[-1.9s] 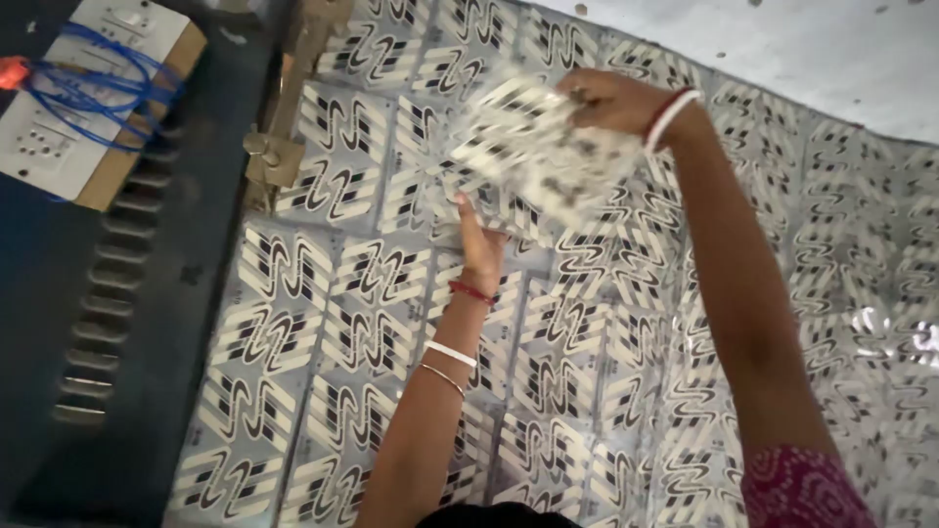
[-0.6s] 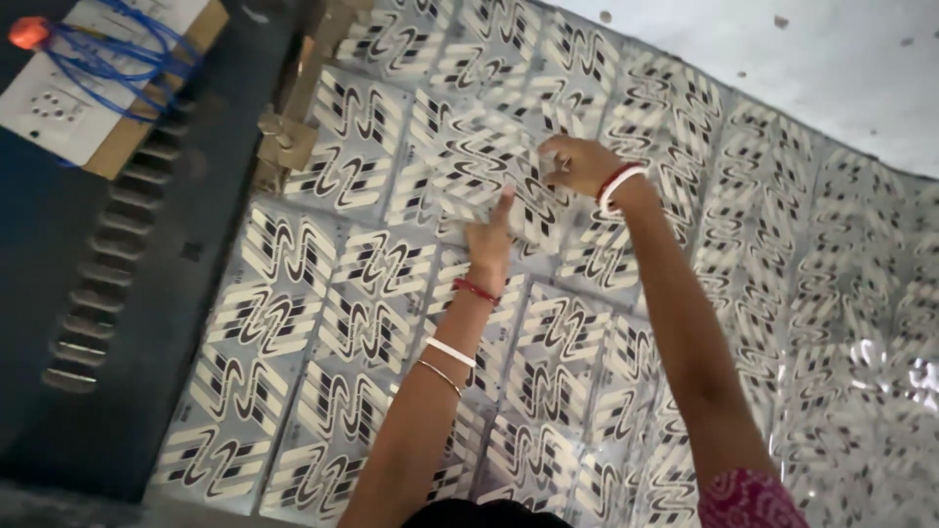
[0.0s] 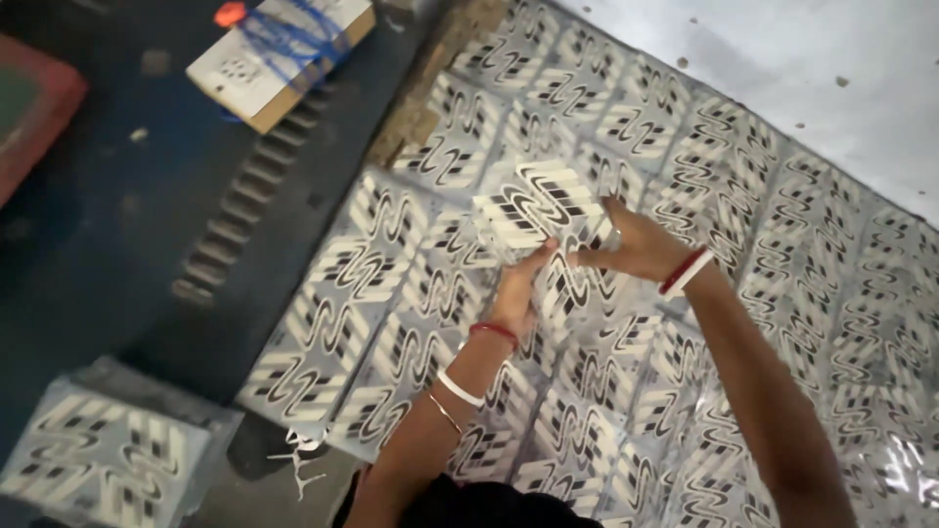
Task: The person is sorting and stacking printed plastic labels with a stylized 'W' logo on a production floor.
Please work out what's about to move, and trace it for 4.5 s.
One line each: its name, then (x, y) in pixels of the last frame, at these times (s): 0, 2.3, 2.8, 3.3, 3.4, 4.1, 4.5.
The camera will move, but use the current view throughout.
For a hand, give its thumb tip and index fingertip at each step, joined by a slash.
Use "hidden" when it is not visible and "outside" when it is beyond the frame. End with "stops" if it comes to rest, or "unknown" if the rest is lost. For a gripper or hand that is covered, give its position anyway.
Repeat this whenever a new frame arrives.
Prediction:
bundle of printed plastic labels: (550, 242) (412, 325) (438, 320) (476, 289) (466, 300) (198, 395) (159, 405)
left hand: (550, 244)/(559, 236) (430, 352)/(430, 341) (445, 330)/(408, 311) (452, 340)/(426, 311) (436, 348)/(410, 318) (230, 412)/(168, 420) (209, 422)/(130, 439)

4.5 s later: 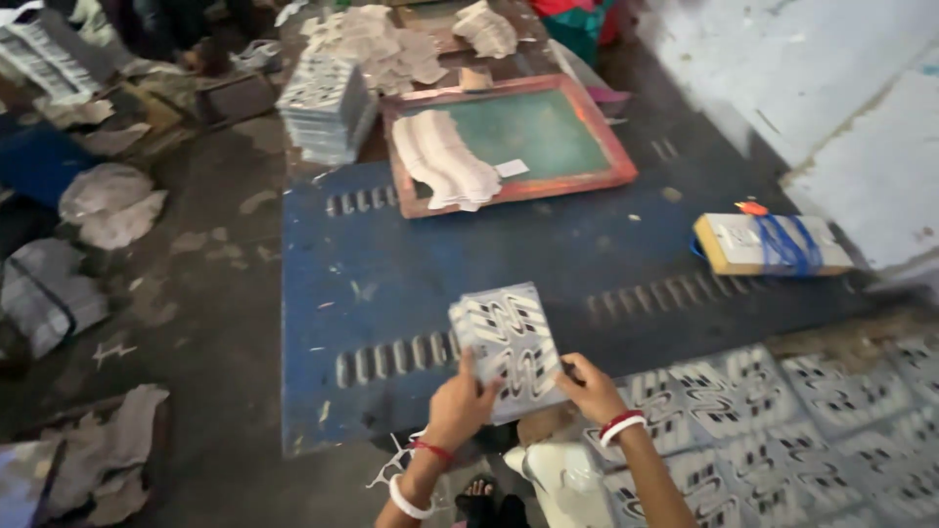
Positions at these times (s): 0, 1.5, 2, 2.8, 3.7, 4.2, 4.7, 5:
bundle of printed plastic labels: (514, 349) (488, 321) stops
left hand: (498, 384)/(460, 347) outside/(737, 501) outside/(744, 493) outside/(742, 494) outside/(734, 493) outside/(744, 497) outside/(756, 498) outside/(769, 519)
right hand: (558, 375)/(561, 365) outside outside outside outside unknown

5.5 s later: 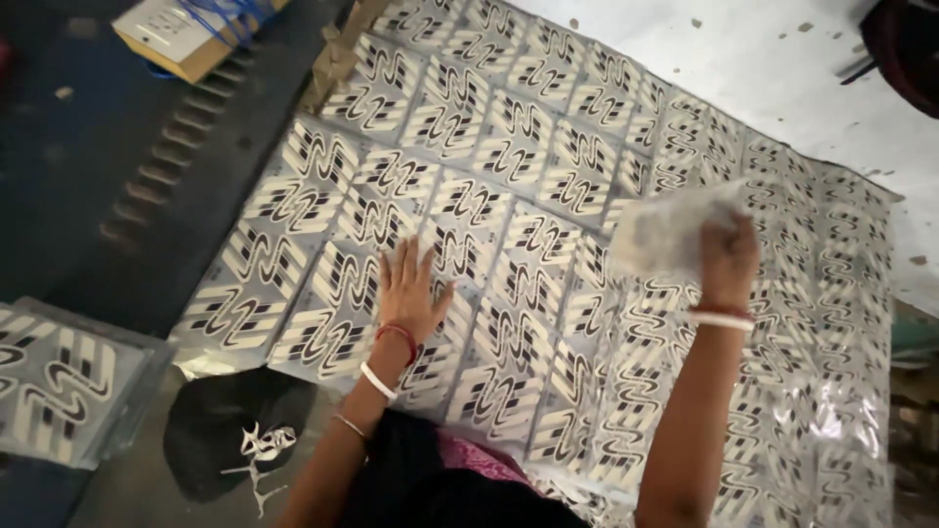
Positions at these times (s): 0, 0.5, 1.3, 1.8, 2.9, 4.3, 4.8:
printed plastic label sheet: (675, 232) (391, 372) (355, 479) (22, 372) (105, 385) stops
left hand: (451, 282)/(430, 244) (397, 371)/(410, 379) (359, 527)/(366, 518) outside outside/(485, 515) (570, 338)/(543, 347) (552, 379)/(581, 366)
right hand: (713, 226)/(722, 206) (407, 455)/(396, 432) (416, 498)/(413, 454) (138, 412)/(117, 381) outside unknown

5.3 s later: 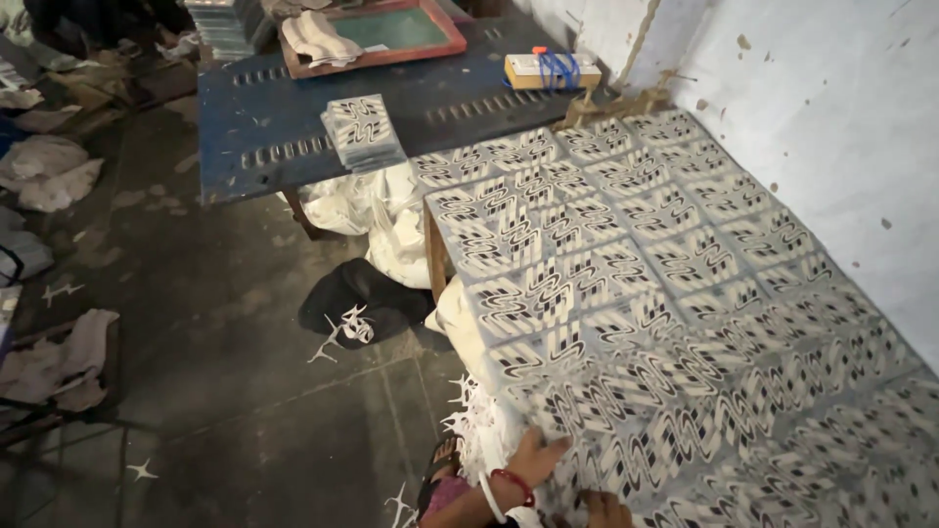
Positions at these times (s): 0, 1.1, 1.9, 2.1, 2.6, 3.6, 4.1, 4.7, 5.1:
bundle of printed plastic labels: (565, 425) (558, 412) (573, 402) (571, 405) (580, 417) (524, 421) (518, 419) (515, 387) (526, 398)
printed plastic label sheet: hidden (663, 399) (663, 399) (663, 399) (663, 384) (638, 420) (613, 375) (537, 403) hidden
left hand: (569, 441)/(563, 434) (553, 448)/(556, 445) (567, 436)/(570, 438) (569, 434)/(573, 438) (562, 449)/(563, 448) (505, 449)/(503, 440) (489, 433)/(491, 429) (458, 393)/(499, 397) (509, 419)/(508, 407)
right hand: (576, 524)/(579, 501) (667, 419)/(681, 404) (696, 395)/(731, 384) (696, 395)/(731, 382) (614, 351)/(614, 342) (616, 326)/(627, 352) (553, 305)/(591, 339) (516, 316)/(524, 324) (571, 401)/(595, 387)

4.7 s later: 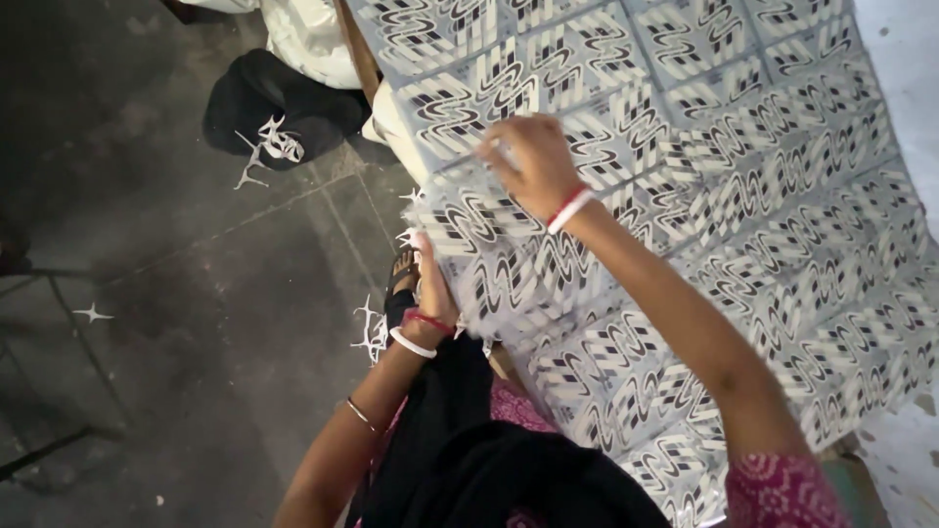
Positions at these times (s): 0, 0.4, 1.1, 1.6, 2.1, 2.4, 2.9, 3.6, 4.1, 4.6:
bundle of printed plastic labels: (499, 249) (507, 242) (511, 272) (525, 261) (527, 275) (591, 226) (561, 233) (593, 251) (559, 239) (563, 227)
left hand: (420, 237)/(470, 229) (484, 254)/(481, 238) (484, 297)/(488, 275) (478, 252)/(486, 242) (505, 266)/(512, 263) (531, 301)/(534, 308) (523, 270)/(519, 262) (539, 269)/(534, 244) (546, 223)/(541, 209) (532, 229)/(521, 220)
right hand: (491, 143)/(502, 148) (555, 224)/(583, 203) (577, 259)/(590, 222) (588, 253)/(585, 242) (551, 272)/(552, 238) (590, 245)/(618, 195) (578, 241)/(591, 220) (583, 272)/(609, 263) (608, 224)/(605, 207) (670, 225)/(727, 191)

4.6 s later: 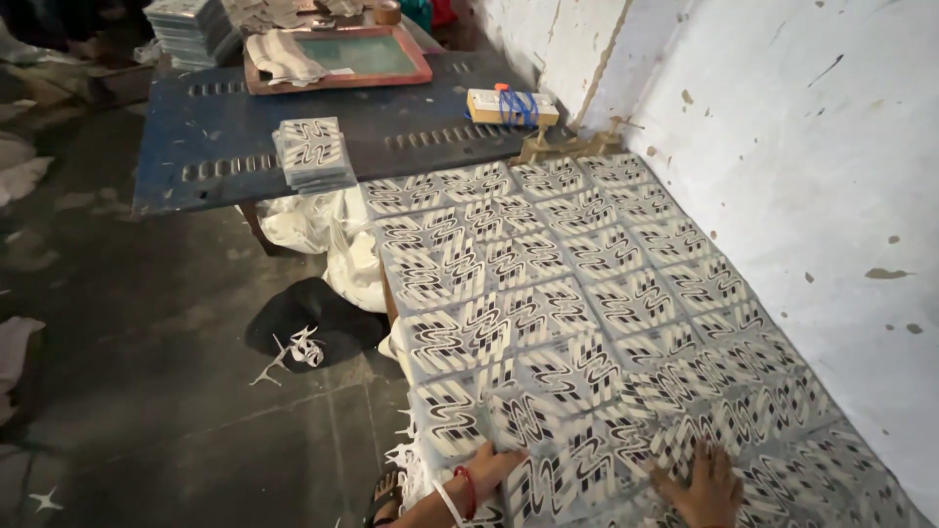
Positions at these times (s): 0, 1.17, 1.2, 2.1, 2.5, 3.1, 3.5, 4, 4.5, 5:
bundle of printed plastic labels: (555, 455) (569, 473) (569, 471) (565, 467) (563, 469) (562, 475) (540, 468) (546, 471) (646, 451) (642, 457)
printed plastic label sheet: (668, 418) (668, 418) (668, 418) (668, 418) (668, 418) (698, 405) (602, 412) hidden hidden hidden
printed plastic label sheet: hidden hidden hidden hidden hidden hidden (733, 418) (733, 418) (733, 418) (755, 408)
left hand: (525, 451)/(517, 444) (535, 464)/(532, 465) (535, 465)/(531, 466) (532, 460)/(528, 470) (530, 461)/(532, 467) (529, 468)/(534, 473) (506, 431)/(537, 449) (518, 468)/(514, 464) (621, 453)/(616, 452) (622, 450)/(609, 459)
right hand: (661, 470)/(707, 440) (691, 457)/(704, 453) (694, 457)/(704, 453) (665, 438)/(691, 405) (661, 435)/(678, 417) (712, 437)/(707, 427) (568, 470)/(564, 451) (699, 440)/(735, 410) (719, 442)/(736, 424) (776, 440)/(762, 414)

